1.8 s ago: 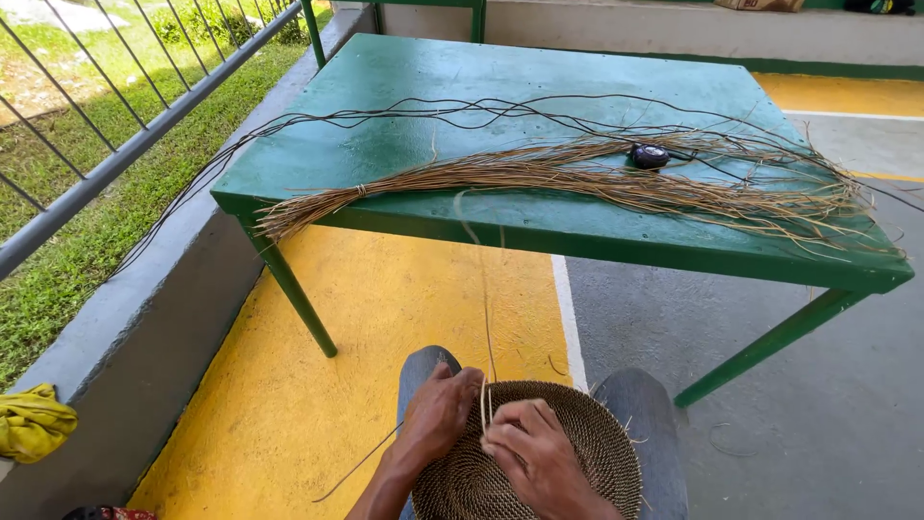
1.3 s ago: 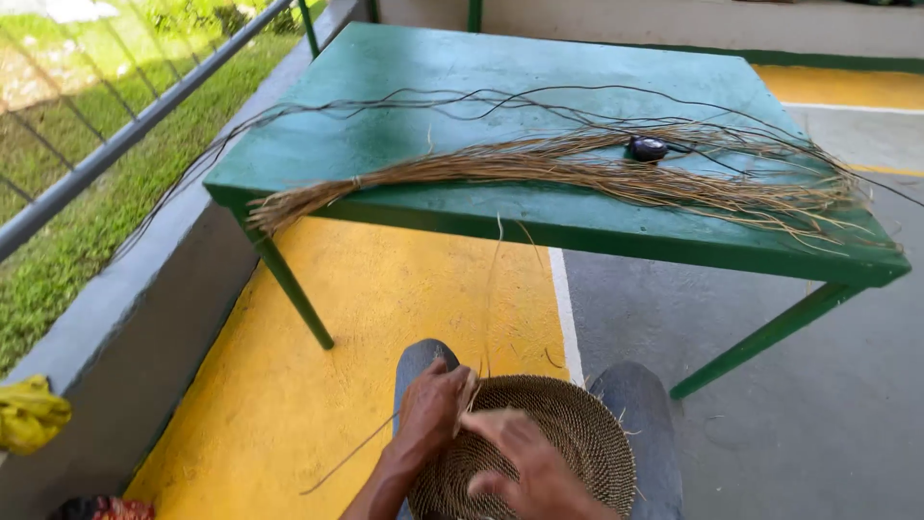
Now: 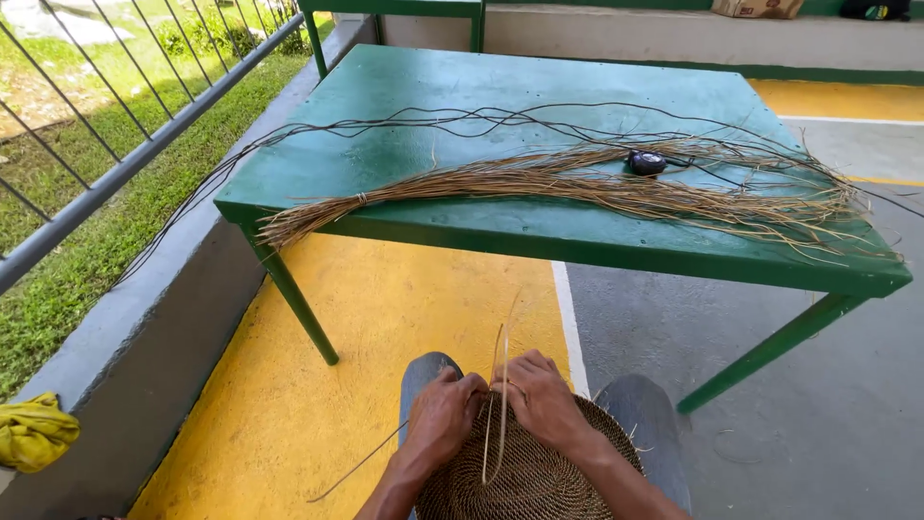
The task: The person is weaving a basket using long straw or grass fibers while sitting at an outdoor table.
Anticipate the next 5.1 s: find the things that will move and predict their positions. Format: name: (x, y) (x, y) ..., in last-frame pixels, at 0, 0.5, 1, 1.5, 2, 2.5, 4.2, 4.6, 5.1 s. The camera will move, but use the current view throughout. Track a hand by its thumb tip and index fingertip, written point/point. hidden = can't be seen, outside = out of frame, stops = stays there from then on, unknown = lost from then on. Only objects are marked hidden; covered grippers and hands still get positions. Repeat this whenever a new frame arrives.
pale weaving strand: (500, 419) (491, 391) (488, 364) (488, 431) (487, 415) (494, 434) (482, 437) (491, 420) (536, 417)
left hand: (479, 396)/(480, 389) (480, 401)/(496, 384) (478, 401)/(498, 380) (482, 411)/(494, 388) (476, 404)/(491, 383) (480, 400)/(487, 382) (470, 387)/(465, 389) (480, 397)/(479, 389) (483, 395)/(478, 392)
right hand: (500, 387)/(498, 384) (489, 365)/(491, 370) (502, 420)/(494, 427) (483, 449)/(479, 445) (484, 471)/(469, 458) (467, 508)/(488, 511) (432, 474)/(414, 455) (495, 360)/(493, 352) (501, 373)/(502, 364)

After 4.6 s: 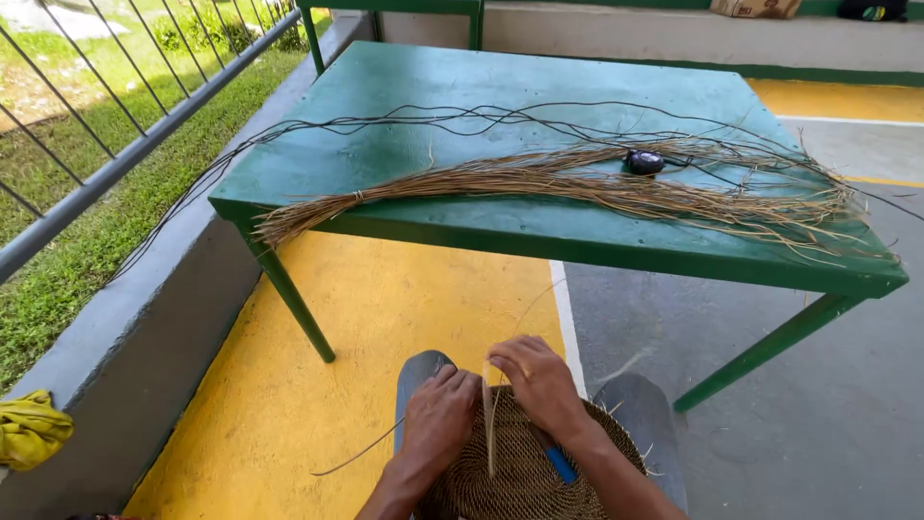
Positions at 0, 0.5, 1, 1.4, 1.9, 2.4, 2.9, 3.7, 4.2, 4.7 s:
pale weaving strand: (489, 422) (533, 418) (525, 415) (509, 418) (480, 398) (503, 403) (501, 413) (490, 417) (481, 443) (490, 450)
right hand: (493, 362)/(491, 354) (499, 375)/(500, 366) (494, 379)/(497, 386) (496, 380)/(498, 376) (483, 414)/(479, 406) (472, 454)/(471, 434) (471, 491)/(457, 460) (473, 468)/(468, 454) (467, 518)/(462, 511) (510, 390)/(510, 372)

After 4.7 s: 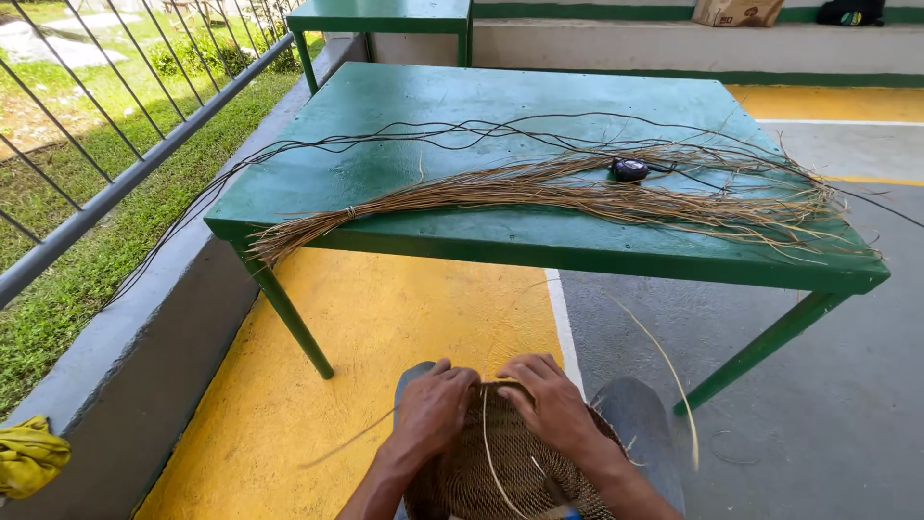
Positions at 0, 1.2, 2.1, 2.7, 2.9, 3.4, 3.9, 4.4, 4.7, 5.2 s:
pale weaving strand: (491, 462) (491, 462) (491, 462) (491, 462) (491, 462) (504, 379) (480, 333) (470, 444) (420, 419) (504, 401)
left hand: (471, 390)/(473, 386) (471, 410)/(461, 381) (478, 394)/(453, 390) (479, 393)/(478, 388) (480, 387)/(479, 382) (473, 393)/(482, 382) (469, 390)/(486, 368) (462, 388)/(480, 366) (465, 407)/(478, 385) (465, 397)/(472, 386)
right hand: (504, 394)/(504, 376) (511, 402)/(511, 389) (508, 394)/(514, 386) (512, 396)/(514, 387) (500, 401)/(507, 379) (493, 361)/(497, 366) (491, 394)/(491, 381) (446, 459)/(441, 446) (449, 351)/(447, 343) (486, 368)/(489, 363)

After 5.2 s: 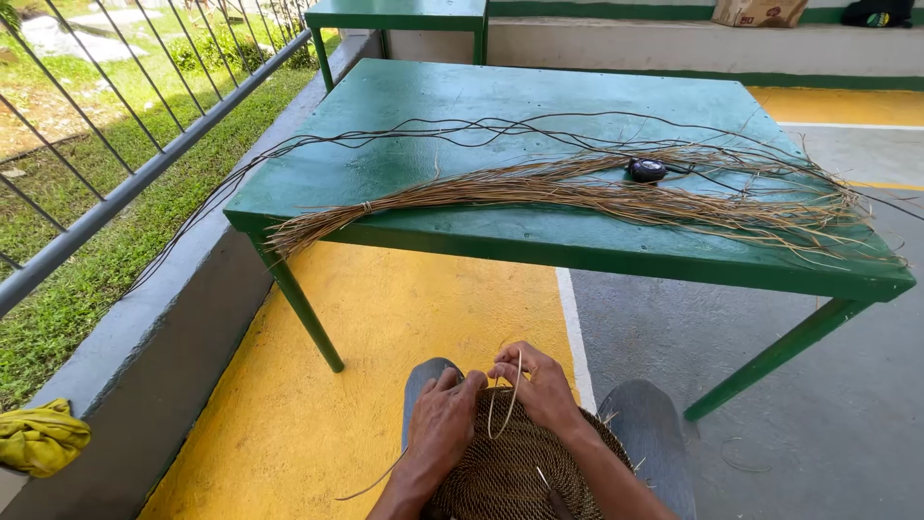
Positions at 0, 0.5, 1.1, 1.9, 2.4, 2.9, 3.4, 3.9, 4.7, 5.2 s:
pale weaving strand: (513, 400) (513, 400) (485, 387) (483, 403) (499, 466) (479, 433) (477, 437) (480, 439) (473, 442) (475, 421)
right hand: (494, 366)/(497, 361) (490, 371)/(492, 370) (494, 382)/(500, 363) (476, 446)/(474, 421) (476, 490)/(459, 460) (498, 377)/(493, 370) (493, 367)/(494, 370) (484, 372)/(486, 382) (483, 426)/(481, 410) (462, 492)/(462, 478)

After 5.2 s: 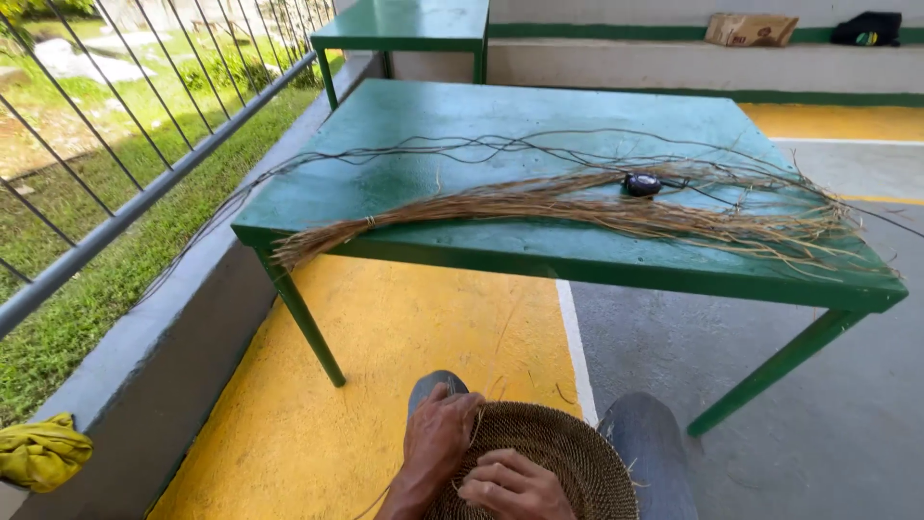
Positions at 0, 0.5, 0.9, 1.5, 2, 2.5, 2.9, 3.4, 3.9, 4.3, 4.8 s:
pale weaving strand: (476, 429) (480, 424) (488, 455) (523, 462) (499, 454) (499, 454) (499, 454) (555, 363) (483, 428) (489, 411) (520, 394)
right hand: (464, 500)/(463, 486) (466, 477)/(470, 468) outside/(466, 516) (515, 400)/(517, 386) (530, 402)/(531, 391) (523, 398)/(529, 391) (521, 399)/(525, 386) (497, 404)/(498, 389) (484, 424)/(481, 423) (421, 443)/(417, 437) (496, 368)/(499, 368)

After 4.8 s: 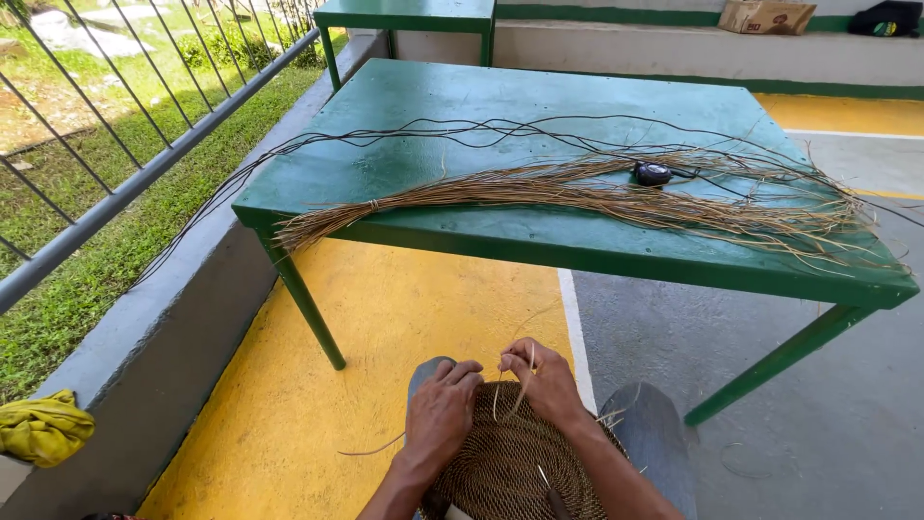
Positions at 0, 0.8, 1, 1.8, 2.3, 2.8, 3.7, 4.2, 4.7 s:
pale weaving strand: (523, 387) (487, 394) (485, 396) (508, 364) (485, 328) (478, 409) (481, 422) (473, 447) (495, 406)
left hand: (477, 389)/(479, 385) (475, 393)/(481, 386) (478, 390)/(486, 387) (482, 390)/(482, 388) (478, 393)/(500, 377) (482, 393)/(497, 376) stops
right hand: (500, 362)/(503, 361) (498, 375)/(498, 382) (523, 378)/(521, 371) (513, 373)/(509, 372) (505, 388)/(508, 384) (482, 448)/(483, 450) (471, 500)/(476, 492) (491, 446)/(486, 433) (503, 397)/(501, 384)

